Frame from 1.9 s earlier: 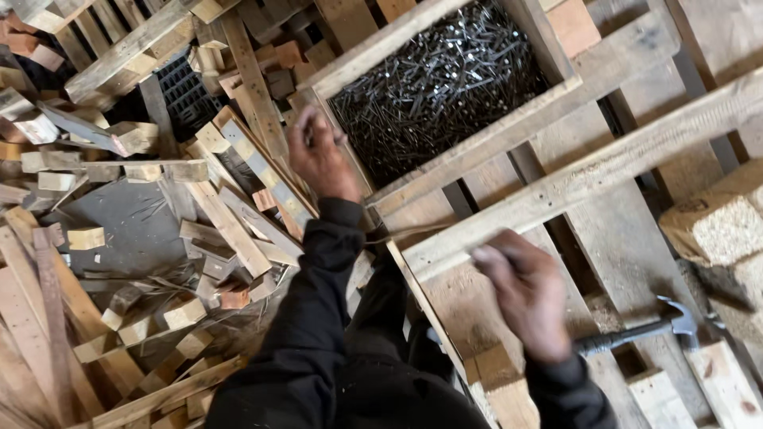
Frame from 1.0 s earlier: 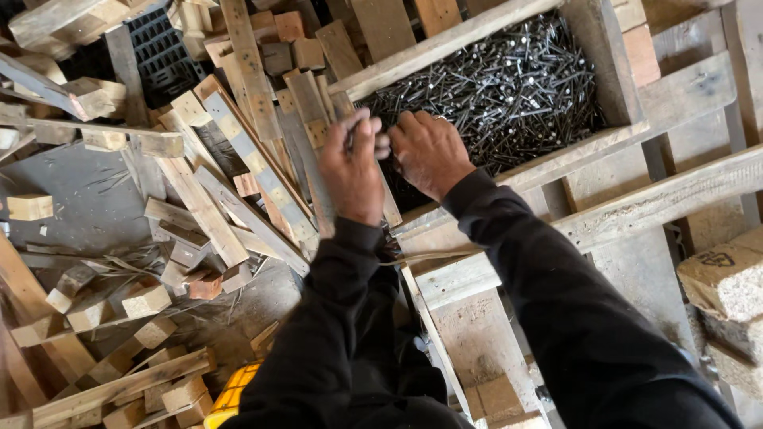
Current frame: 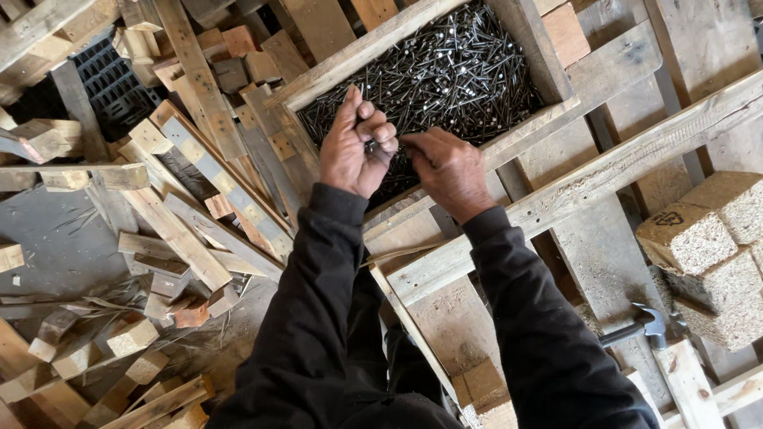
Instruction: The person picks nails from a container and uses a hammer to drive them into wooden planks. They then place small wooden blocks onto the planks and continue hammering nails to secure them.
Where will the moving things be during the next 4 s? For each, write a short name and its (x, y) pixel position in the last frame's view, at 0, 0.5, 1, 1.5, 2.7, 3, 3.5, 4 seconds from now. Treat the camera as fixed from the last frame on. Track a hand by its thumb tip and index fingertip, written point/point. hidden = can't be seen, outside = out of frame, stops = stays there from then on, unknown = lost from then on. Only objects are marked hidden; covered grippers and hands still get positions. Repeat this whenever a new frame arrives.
handful of nails: (371, 141) (359, 148) (378, 141) (392, 136) (389, 162) (357, 181) (359, 186) (428, 196)
left hand: (345, 80)/(362, 105) (352, 112)/(374, 101) (364, 100)/(382, 101) (359, 99)/(404, 105) (357, 120)/(388, 128) (319, 142)/(345, 160) (335, 149)/(356, 162) (431, 151)/(440, 181)
right hand: (410, 146)/(407, 138) (387, 157)/(395, 155) (428, 130)/(421, 133) (411, 139)/(412, 124) (420, 169)/(419, 165) (400, 136)/(397, 128) (383, 147)/(385, 143) (450, 207)/(450, 201)

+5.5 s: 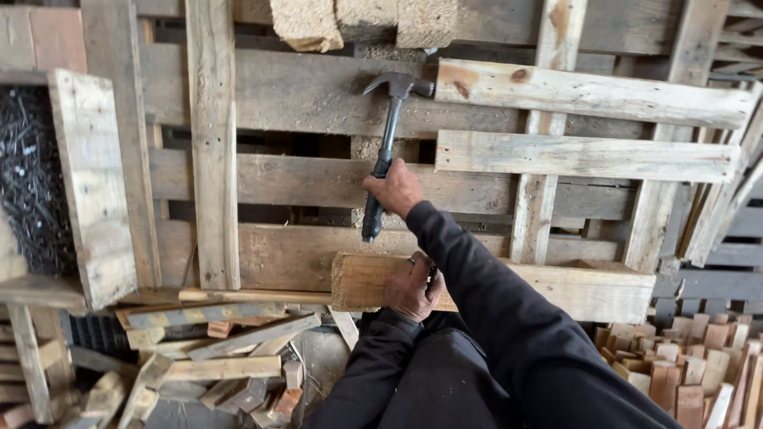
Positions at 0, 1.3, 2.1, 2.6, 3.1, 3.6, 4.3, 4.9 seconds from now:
claw hammer with black grip: (386, 149) (564, 392) (622, 398) (612, 376) outside outside (653, 395) (607, 377)
handful of nails: (427, 276) (585, 300) (604, 302) (607, 291) (623, 288) (622, 289) (610, 285) (612, 268)
left hand: (439, 268)/(433, 254) (604, 310)/(599, 299) (619, 322)/(628, 315) (625, 291)/(624, 283) (645, 285)/(640, 279) (644, 289)/(638, 277) (638, 279)/(629, 278) (632, 268)/(624, 267)
right hand: (366, 179)/(390, 176) (546, 424)/(539, 422) (607, 427)/(586, 408) (608, 419)/(585, 420) outside outside (623, 424)/(611, 424) (595, 415)/(576, 411)

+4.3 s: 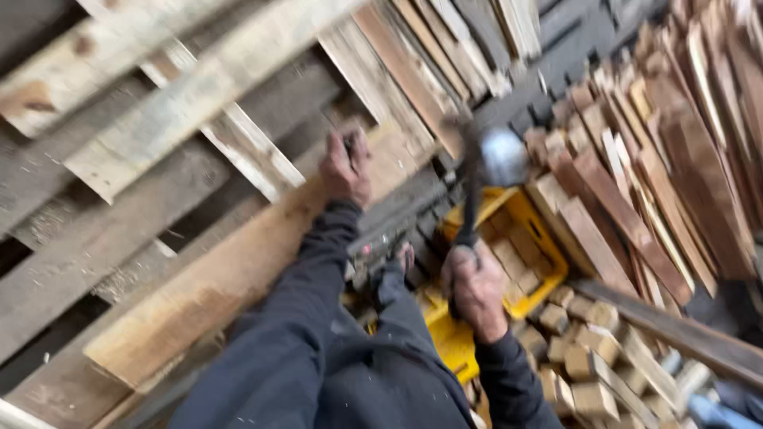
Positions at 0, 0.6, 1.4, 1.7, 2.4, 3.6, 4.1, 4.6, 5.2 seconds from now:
claw hammer with black grip: (471, 203) (438, 218) (414, 221) (426, 219) (414, 219) (464, 164) (571, 128) (661, 119) (433, 195)
handful of nails: (351, 147) (336, 132) (346, 179) (340, 139) (355, 170) (347, 144) (324, 143) (319, 144) (300, 138)
left hand: (362, 123)/(360, 127) (349, 118)/(345, 121) (345, 154)/(351, 155) (365, 128)/(365, 128) (356, 138)/(364, 145) (369, 123)/(359, 99) (330, 122)/(324, 128) (326, 120)/(324, 129) (292, 109)/(306, 121)
right hand: (457, 249)/(454, 255) (435, 261)/(428, 268) (413, 255)/(410, 269) (419, 259)/(414, 265) (413, 254)/(408, 266) (463, 230)/(454, 232) (562, 194)/(525, 188) (636, 172)/(588, 174) (428, 236)/(428, 246)

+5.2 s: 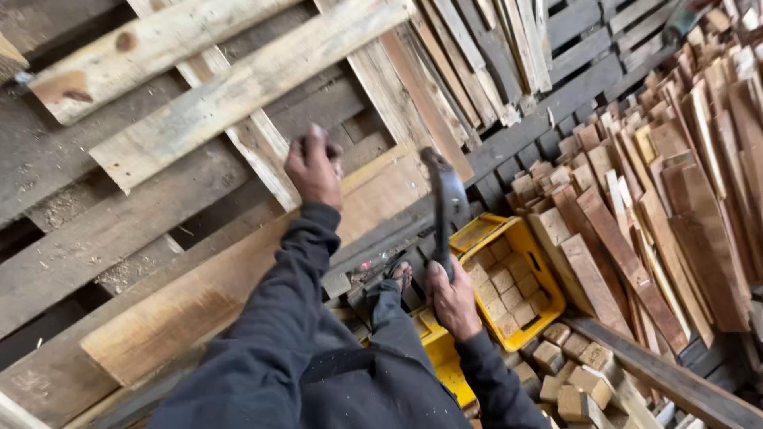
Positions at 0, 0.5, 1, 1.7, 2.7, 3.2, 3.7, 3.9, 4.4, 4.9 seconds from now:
claw hammer with black grip: (442, 220) (431, 250) (433, 252) (433, 250) (428, 252) (595, 292) (666, 317) (513, 294) (572, 355) (567, 346)
handful of nails: (320, 153) (347, 183) (355, 203) (353, 206) (357, 191) (337, 179) (326, 173) stops
left hand: (315, 124)/(327, 137) (344, 171)/(350, 151) (355, 181)/(355, 181) (346, 166)/(358, 172) (385, 180)/(381, 173) (354, 161)/(347, 133) (330, 146)/(329, 142) (330, 144)/(329, 141) stops
right hand: (433, 260)/(432, 270) (419, 278)/(415, 285) (421, 286)/(411, 294) (424, 286)/(415, 296) (424, 296)/(415, 298) (513, 332)/(488, 296) (591, 333)/(540, 284) (466, 307)/(455, 296) (497, 293)/(483, 294) (462, 304)/(443, 286)

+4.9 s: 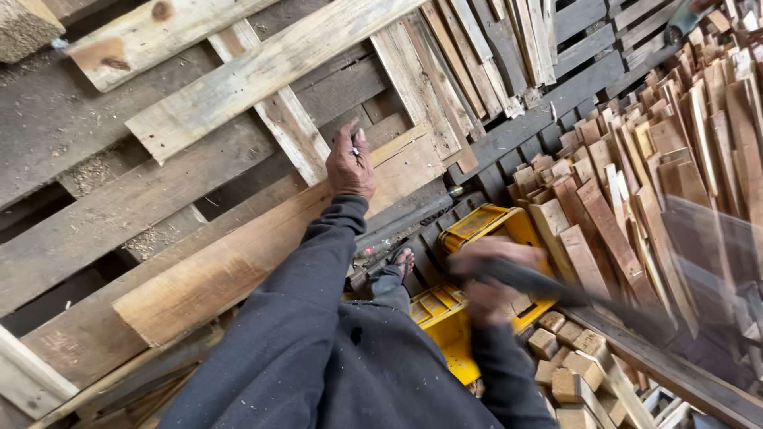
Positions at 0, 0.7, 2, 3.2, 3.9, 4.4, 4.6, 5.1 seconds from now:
claw hammer with black grip: (584, 298) (390, 217) (371, 165) (371, 165) (371, 165) (355, 144) (354, 122) (387, 215)
handful of nails: (356, 150) (334, 156) hidden hidden (282, 229) (289, 274) (284, 271) (283, 253)
wide tan wooden plank: (280, 232) (280, 232) (321, 206) (322, 210) (304, 210) stops
left hand: (359, 126)/(357, 112) (349, 125)/(343, 145) (327, 248)/(266, 187) (337, 246)/(276, 190) (322, 214)/(289, 200) (275, 253)/(281, 235) (271, 251)/(275, 240) (268, 231)/(275, 229)
right hand: (484, 268)/(463, 255) (380, 250)/(385, 254) (346, 204)/(294, 217) (347, 216)/(304, 215) (363, 233)/(341, 250) (390, 171)/(403, 153) (402, 155)/(407, 130) (385, 276)/(388, 257)

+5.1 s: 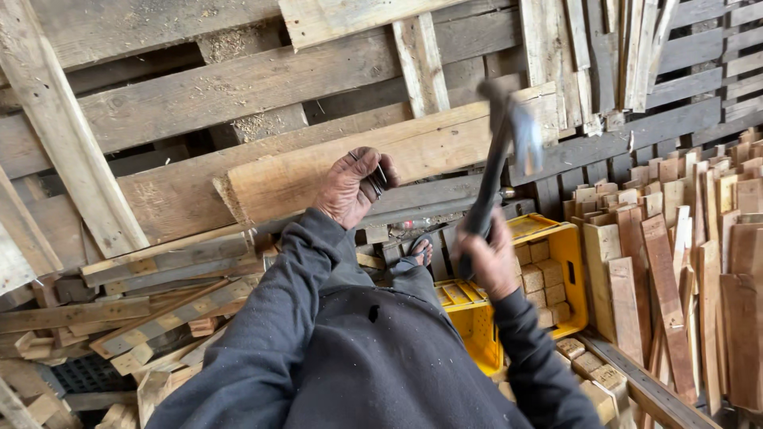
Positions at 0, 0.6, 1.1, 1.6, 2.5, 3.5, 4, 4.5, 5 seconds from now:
claw hammer with black grip: (494, 167) (461, 215) (454, 208) (467, 199) (630, 260) (508, 199) (461, 207) (449, 204) (445, 220)
handful of nails: (376, 179) (396, 157) (395, 149) (368, 131) (364, 129) (363, 124) (378, 172) (369, 164) (367, 161)
left hand: (370, 153)/(376, 154) (425, 151)/(418, 140) (426, 155)/(418, 152) (373, 111)/(378, 117) (372, 107)/(372, 111) (375, 104)/(374, 109) (367, 135)/(374, 137) (373, 131)/(378, 141) (395, 158)/(395, 152)
right hand: (463, 231)/(471, 215) (447, 247)/(449, 254) (456, 249)/(460, 260) (477, 230)/(476, 242) (534, 241)/(525, 235) (472, 232)/(471, 232) (454, 237)/(452, 248) (438, 234)/(435, 247) (437, 250)/(434, 265)

